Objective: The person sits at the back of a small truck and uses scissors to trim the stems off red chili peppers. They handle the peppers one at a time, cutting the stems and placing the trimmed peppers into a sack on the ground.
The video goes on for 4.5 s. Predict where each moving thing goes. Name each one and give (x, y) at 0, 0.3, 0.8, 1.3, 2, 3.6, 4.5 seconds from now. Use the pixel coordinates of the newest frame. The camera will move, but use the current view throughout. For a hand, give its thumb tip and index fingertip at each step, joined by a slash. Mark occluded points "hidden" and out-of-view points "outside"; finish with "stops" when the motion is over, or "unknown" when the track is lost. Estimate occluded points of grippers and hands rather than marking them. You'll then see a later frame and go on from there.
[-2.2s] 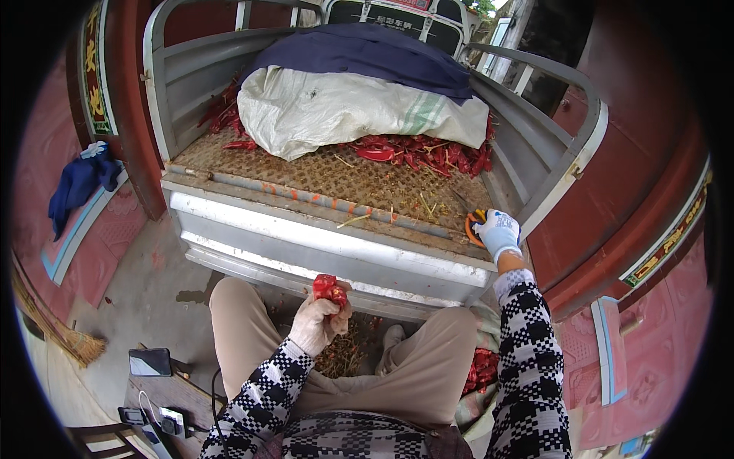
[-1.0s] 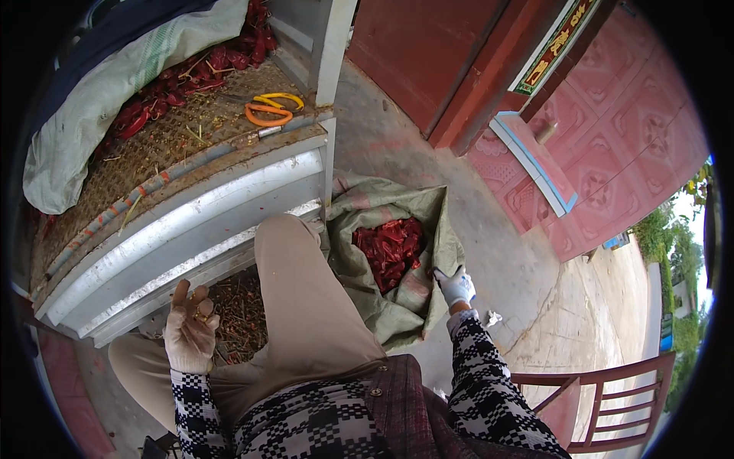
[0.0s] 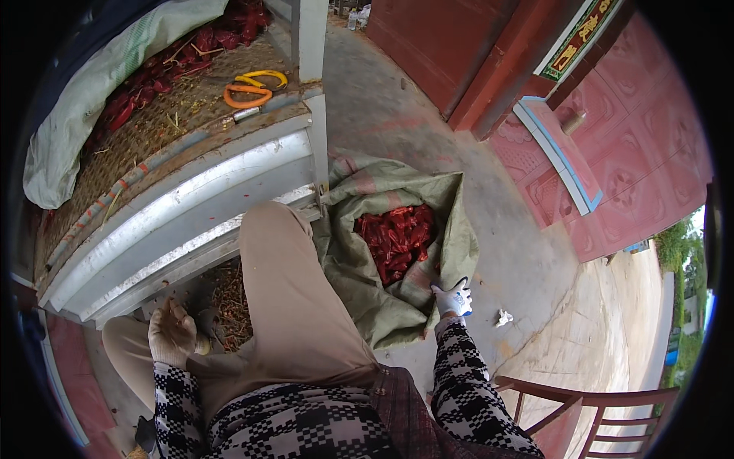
green woven sack: (397, 250) (397, 246) (419, 231) (408, 243) (213, 284) stops
red chili pepper: hidden hidden hidden hidden hidden (147, 285) (159, 298)
left hand: (159, 309)/(168, 297) (152, 313)/(161, 302) (155, 307)/(163, 297) (158, 309)/(164, 297) (175, 300)/(179, 289) (154, 287)/(142, 264) (165, 296)/(162, 288)
right hand: (439, 288)/(465, 284) (458, 284)/(462, 285) (546, 256)/(541, 253) (513, 272)/(522, 274) (324, 153)/(315, 134) (131, 282)/(130, 268) (139, 289)/(147, 285)

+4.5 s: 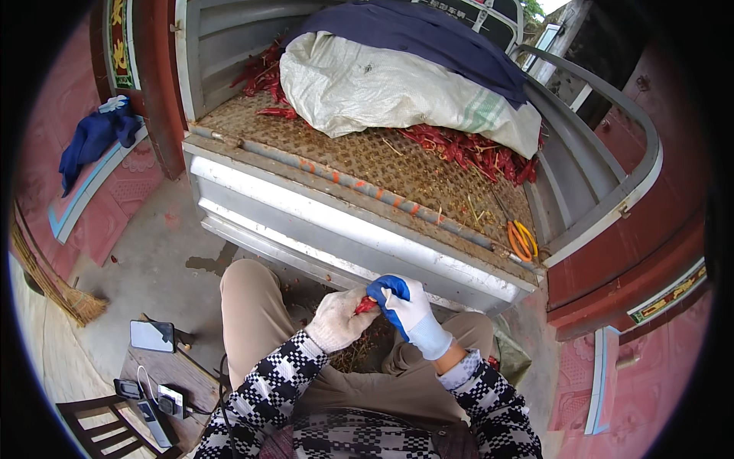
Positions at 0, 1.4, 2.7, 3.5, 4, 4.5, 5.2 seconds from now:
red chili pepper: (365, 305) (332, 286) (342, 298) (340, 306) (349, 309) (341, 297) (445, 337)
red chili pepper: hidden (414, 226) (358, 294) (350, 300) (367, 300) (359, 293) (464, 327)
left hand: (378, 311)/(373, 301) (350, 294)/(359, 280) (362, 309)/(366, 294) (360, 315)/(362, 301) (360, 312)/(364, 301) (361, 309)/(364, 294) (382, 342)/(380, 277)
right hand: (375, 293)/(372, 292) (430, 237)/(424, 212) (370, 288)/(363, 281) (365, 301)/(369, 290) (380, 280)/(372, 292) (401, 291)/(400, 284) (464, 332)/(476, 309)

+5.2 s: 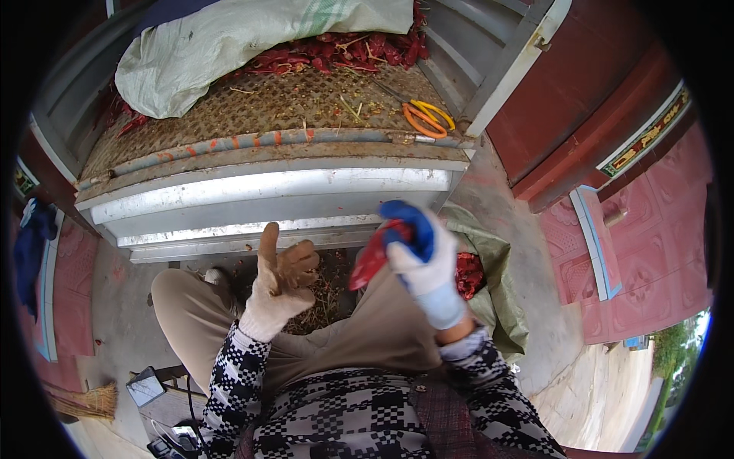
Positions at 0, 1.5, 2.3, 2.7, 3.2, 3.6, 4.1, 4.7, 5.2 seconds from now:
white woven sack with green stripe: (252, 37) outside outside outside (202, 11) (223, 22) (222, 31) (176, 40) (212, 17)
navy blue cloth: (183, 9) (183, 9) (115, 46) (120, 55) outside outside outside outside outside
heap of red chili peppers: (338, 52) (338, 52) (235, 70) (231, 86) (257, 114) (277, 128) (334, 106) (332, 144) (251, 106)
left hand: (307, 294)/(272, 226) (105, 99)/(91, 97) (128, 78)/(121, 84) (150, 63)/(147, 73) (189, 73)/(188, 72) (221, 75)/(209, 77) (266, 84)/(248, 85) (273, 90)/(265, 87) (230, 107)/(223, 103)
right hand: (389, 246)/(394, 213) outside outside outside outside (192, 5)/(197, 4) (165, 62)/(170, 49) (151, 106)/(167, 97) (132, 52)/(139, 36)

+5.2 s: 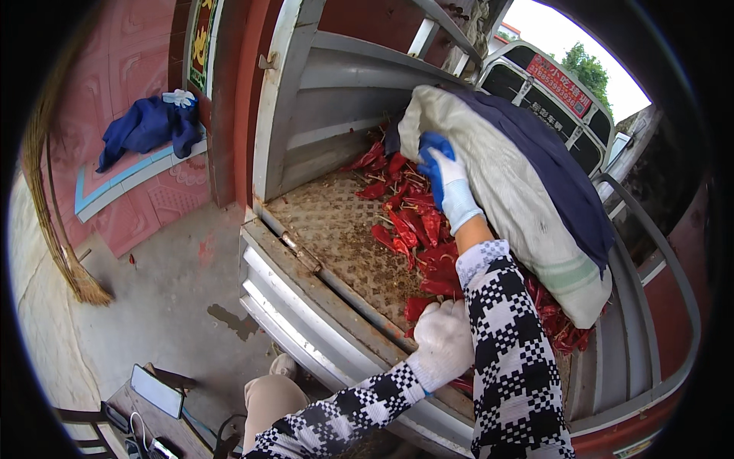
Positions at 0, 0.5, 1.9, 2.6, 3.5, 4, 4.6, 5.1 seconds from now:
white woven sack with green stripe: (505, 201) (492, 202) (506, 146) (487, 188) (505, 241) stops
navy blue cloth: (550, 172) (520, 156) (562, 182) (527, 152) (528, 167) stops
heap of red chili peppers: (442, 264) (425, 252) (441, 240) (426, 259) (466, 334) (473, 333) (496, 347) (496, 347)
red chili pepper: hidden hidden hidden hidden hidden hidden (510, 381) (445, 443)
left hand: (467, 335)/(464, 322) (457, 335)/(467, 323) (473, 356)/(471, 310) (469, 359)/(469, 322) (454, 341)/(464, 303) (453, 357)/(479, 297) (484, 392)/(483, 331) (446, 453)/(452, 440)
right hand: (422, 150)/(433, 132) (378, 133)/(383, 130) (402, 117)/(411, 126) (369, 183)/(376, 160) (439, 284)/(443, 249) (474, 364)/(487, 336) (520, 387)/(520, 368) outside/(452, 455)

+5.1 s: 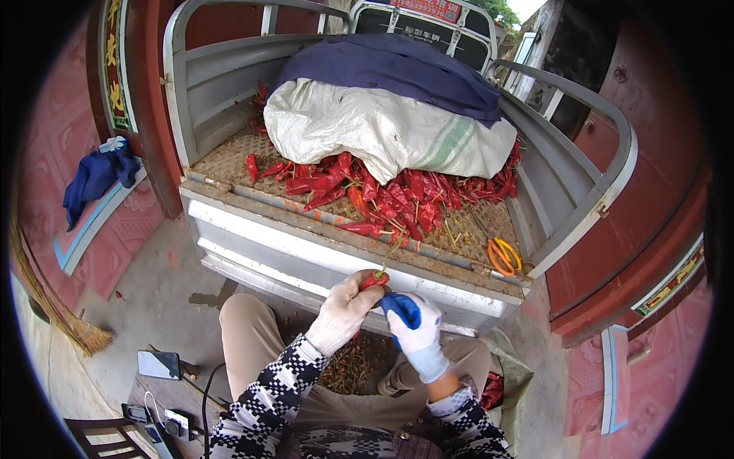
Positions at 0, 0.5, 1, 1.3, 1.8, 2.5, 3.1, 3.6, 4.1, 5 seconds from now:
red chili pepper: (374, 281) (364, 321) (362, 337) (360, 333) (367, 338) (358, 330) (336, 323) (339, 326) (342, 323) (341, 330)
red chili pepper: hidden hidden hidden hidden hidden hidden hidden hidden (366, 315) (354, 329)
left hand: (378, 289)/(383, 280) (374, 333)/(379, 327) (369, 347)/(371, 340) (365, 344)/(359, 337) (371, 347)/(357, 344) (364, 337)/(355, 333) (352, 329)/(346, 328) (355, 336)/(351, 330) (366, 331)/(359, 322) (356, 341)/(363, 326)
right hand: (386, 309)/(390, 295) (376, 325)/(373, 309) (378, 325)/(371, 325) (368, 324)/(360, 323) (372, 322)/(366, 325) (367, 320)/(363, 333) (402, 265)/(422, 227) (455, 184)/(442, 182) (415, 256)/(394, 266) (358, 335)/(359, 318)

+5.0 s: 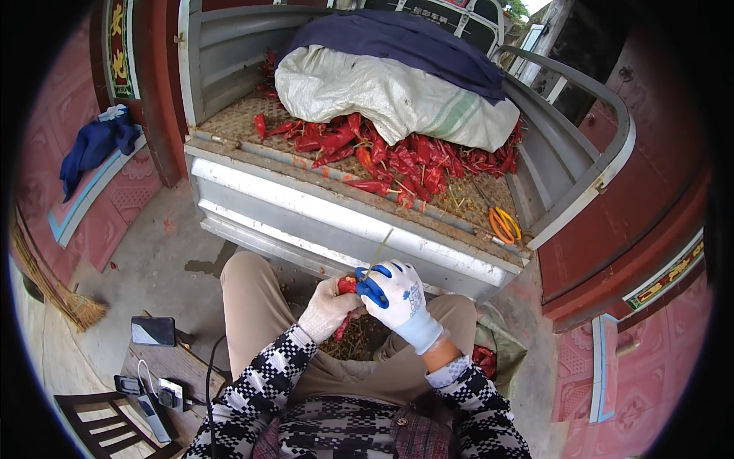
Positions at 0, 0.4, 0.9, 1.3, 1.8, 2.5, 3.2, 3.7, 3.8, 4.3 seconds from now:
red chili pepper: (346, 286) (343, 287) (326, 280) (325, 283) (343, 296) (335, 293) (331, 290) (339, 290) (336, 288) (340, 295)
red chili pepper: (360, 285) (358, 292) (342, 282) (340, 282) (359, 295) (350, 292) (347, 289) (352, 291) (349, 288) (354, 299)
red chili pepper: (370, 186) (370, 186) (370, 186) (391, 171) (366, 279) (357, 285) (362, 288) (361, 291) (358, 289) (364, 300)
left hand: (361, 297)/(368, 283) (358, 299)/(364, 288) (352, 296)/(347, 281) (350, 294)/(342, 282) (363, 305)/(350, 293) (365, 302)/(363, 284) (359, 303)/(366, 290) (365, 304)/(364, 306) (364, 303)/(362, 308) (369, 316)/(369, 313)
right hand: (364, 290)/(366, 273) (382, 268)/(373, 275) (397, 208)/(404, 182) (418, 189)/(425, 179) (387, 283)/(382, 266) (366, 286)/(366, 272) (371, 278)/(371, 272) (374, 290)/(370, 281) (380, 288)/(374, 279) (370, 296)/(364, 282)

